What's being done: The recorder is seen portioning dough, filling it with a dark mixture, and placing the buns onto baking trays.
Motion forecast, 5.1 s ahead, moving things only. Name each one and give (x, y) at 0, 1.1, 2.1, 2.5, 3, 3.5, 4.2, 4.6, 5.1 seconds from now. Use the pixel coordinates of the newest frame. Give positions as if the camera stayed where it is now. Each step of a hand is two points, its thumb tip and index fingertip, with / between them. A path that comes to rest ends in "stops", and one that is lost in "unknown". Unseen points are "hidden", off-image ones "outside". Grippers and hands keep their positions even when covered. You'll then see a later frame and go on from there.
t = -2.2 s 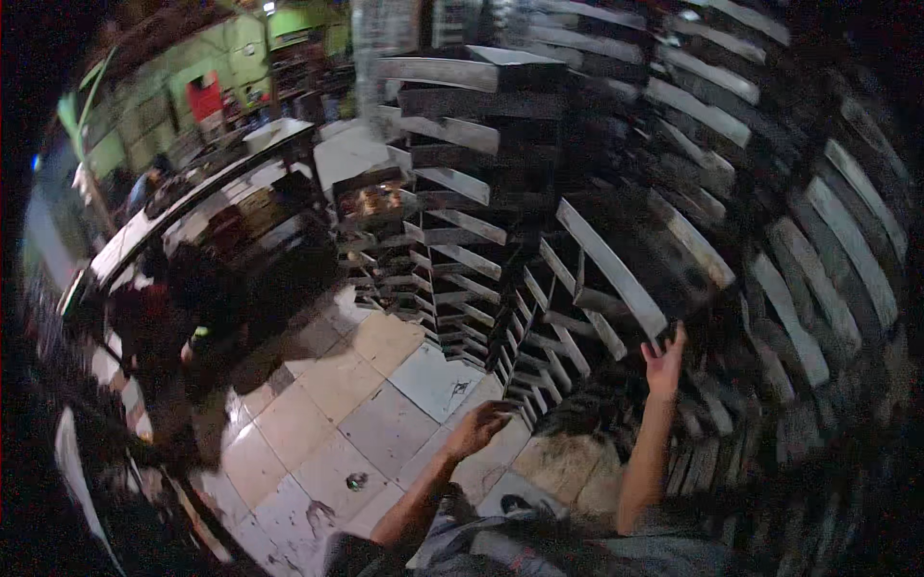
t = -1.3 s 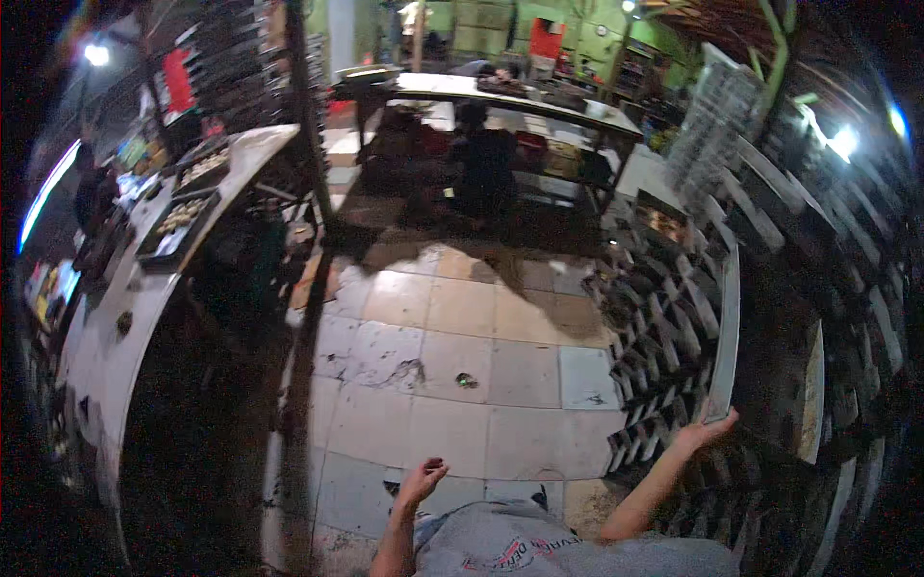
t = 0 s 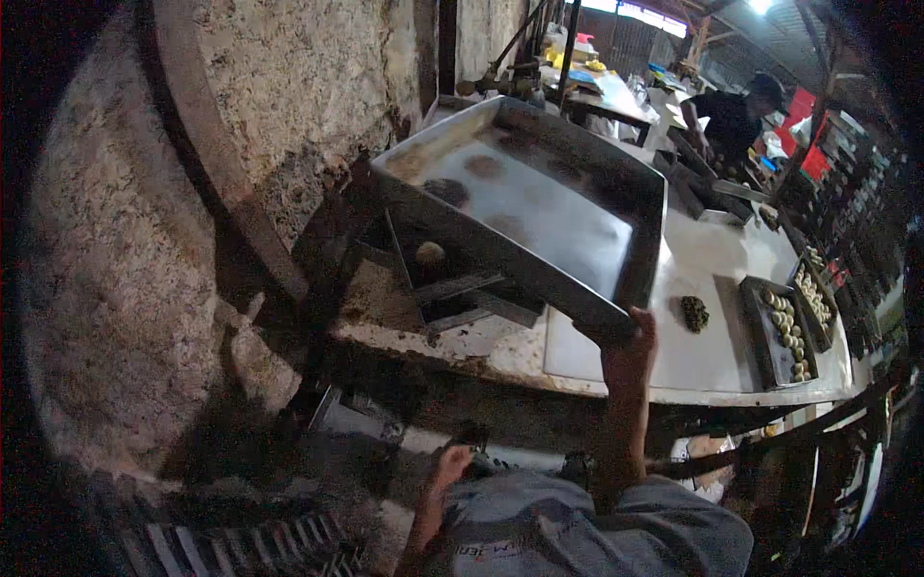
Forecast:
rectangular metal baking tray: (527, 209) (564, 184) stops
pale dough ball: hidden hidden (768, 358) (782, 317) (737, 493) (740, 471) (678, 367) (661, 342) (676, 331)
left hand: (469, 453)/(467, 446) (690, 419)/(685, 423) (777, 360)/(771, 358) (781, 331)/(779, 323) (738, 498)/(737, 495) (741, 471)/(739, 469) (671, 362)/(674, 370) (654, 345)/(658, 337) (675, 331)/(669, 322)
right hand: (633, 317)/(620, 305) (735, 475)/(733, 479) (625, 557)/(615, 561) (678, 576)/outside (747, 511)/(742, 509) (747, 471)/(738, 462) (698, 333)/(701, 324) (688, 332)/(689, 320) (699, 328)/(695, 323)

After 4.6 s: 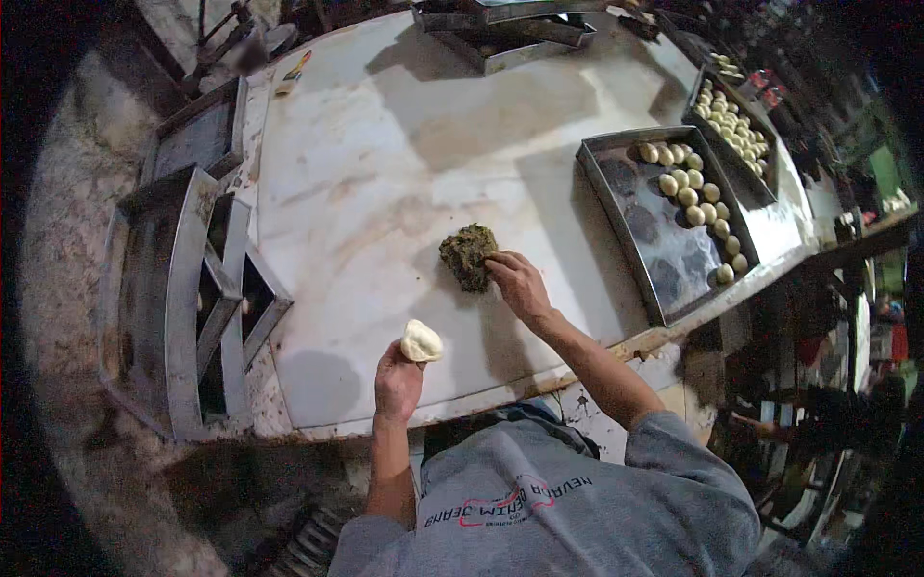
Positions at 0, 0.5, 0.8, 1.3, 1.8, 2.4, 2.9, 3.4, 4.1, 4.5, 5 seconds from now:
pale dough ball: (420, 342) (432, 327) (464, 311) (456, 347) (568, 399) (616, 429) (553, 380) (556, 305) hidden hidden (143, 288)
pale dough ball: (694, 215) (694, 215) (694, 215) (694, 215) (694, 215) (694, 215) (694, 215) (694, 215) (687, 219) (482, 333) (342, 368)
pinch of dark filling: hidden (515, 260) (480, 303) (530, 355) (575, 402) hidden hidden hidden hidden hidden hidden
left hand: (405, 355)/(414, 336) (421, 338)/(422, 312) (451, 320)/(460, 302) (444, 346)/(453, 331) (557, 404)/(573, 389) (610, 431)/(618, 414) (553, 405)/(540, 369) (505, 322)/(503, 314) (687, 220)/(682, 209) (463, 328)/(482, 316) (340, 379)/(344, 353)
right hand: (498, 277)/(492, 260) (516, 264)/(510, 255) (490, 311)/(483, 299) (477, 385)/(467, 342) (575, 406)/(586, 393) (622, 456)/(634, 447) (565, 377)/(570, 369) (549, 312)/(567, 292) (518, 329)/(512, 312) (560, 351)/(546, 329) (156, 290)/(140, 267)

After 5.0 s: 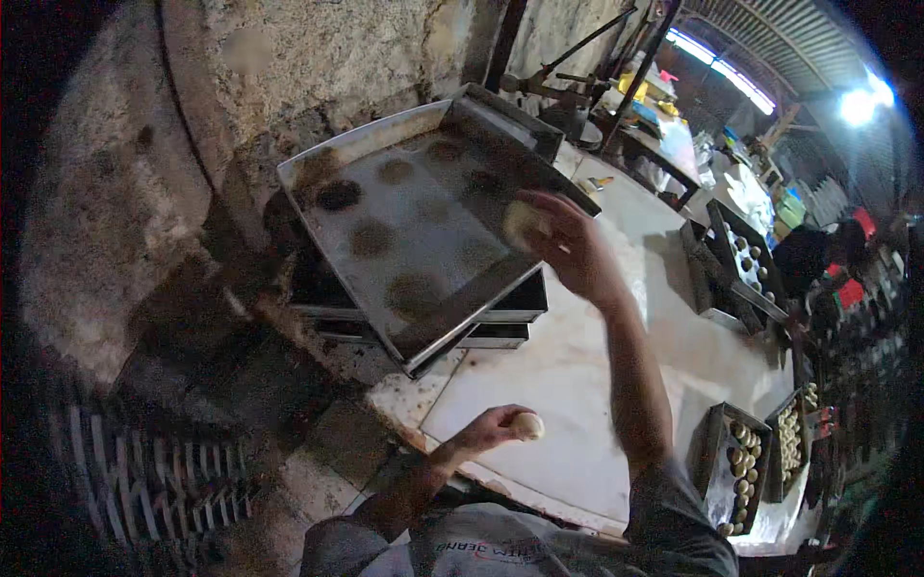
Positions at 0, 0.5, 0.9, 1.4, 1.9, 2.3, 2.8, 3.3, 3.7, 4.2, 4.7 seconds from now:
pale dough ball: (524, 225) (490, 236) stops
pale dough ball: (528, 426) (563, 449) (612, 484) (590, 485) (616, 464) (648, 483) outside outside outside outside outside
pinch of dark filling: hidden hidden hidden hidden (635, 428) (651, 484) hidden hidden hidden hidden hidden
left hand: (531, 434)/(537, 417) (558, 450)/(569, 441) (606, 480)/(609, 478) (557, 462)/(580, 472) (602, 449)/(606, 450) (635, 481)/(643, 476) outside outside outside outside outside/(653, 575)
right hand: (539, 247)/(536, 210) (637, 343)/(631, 335) (620, 438)/(607, 432) (642, 411)/(646, 384) (632, 431)/(646, 403) (654, 488)/(669, 479) outside outside outside outside outside

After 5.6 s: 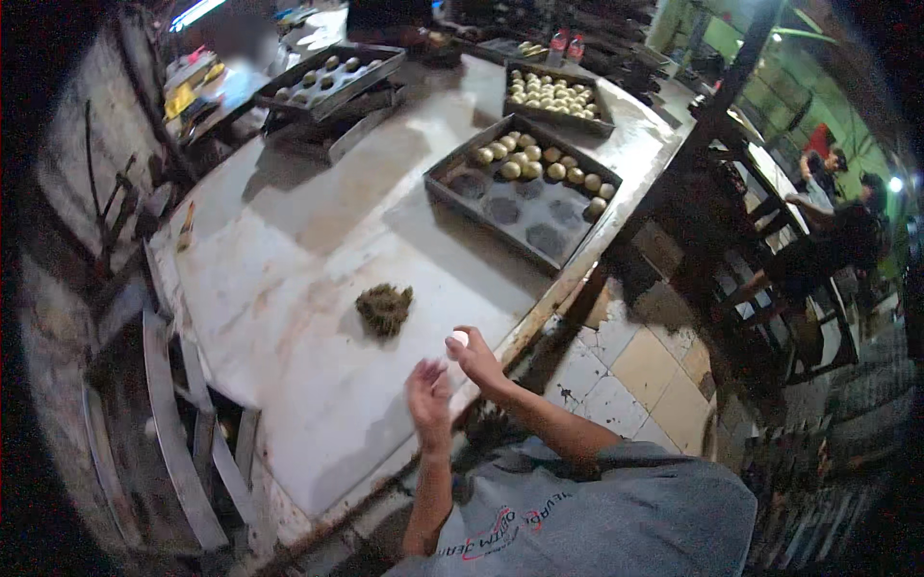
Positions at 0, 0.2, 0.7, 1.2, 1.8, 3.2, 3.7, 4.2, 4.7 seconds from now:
pale dough ball: (458, 340) (466, 298) hidden hidden (189, 432) (174, 501) stops
pale dough ball: (510, 170) (510, 170) (513, 177) (457, 292) (335, 447) (417, 367) (366, 400) (342, 439) (421, 364)
pinch of dark filling: hidden hidden hidden hidden hidden hidden (407, 300) (425, 297) (428, 348)
left hand: (444, 380)/(430, 361) (433, 325)/(432, 328) (520, 189)/(511, 174) (435, 302)/(447, 291) (346, 449)/(337, 425) (410, 389)/(415, 374) (362, 424)/(367, 400) (341, 448)/(342, 432) (420, 370)/(418, 358)
right hand: (451, 336)/(451, 337) (461, 299)/(467, 280) (460, 331)/(442, 317) (496, 334)/(479, 316) (206, 440)/(179, 392) (406, 309)/(381, 293) (419, 307)/(408, 299) (427, 300)/(423, 296) (440, 357)/(432, 345)

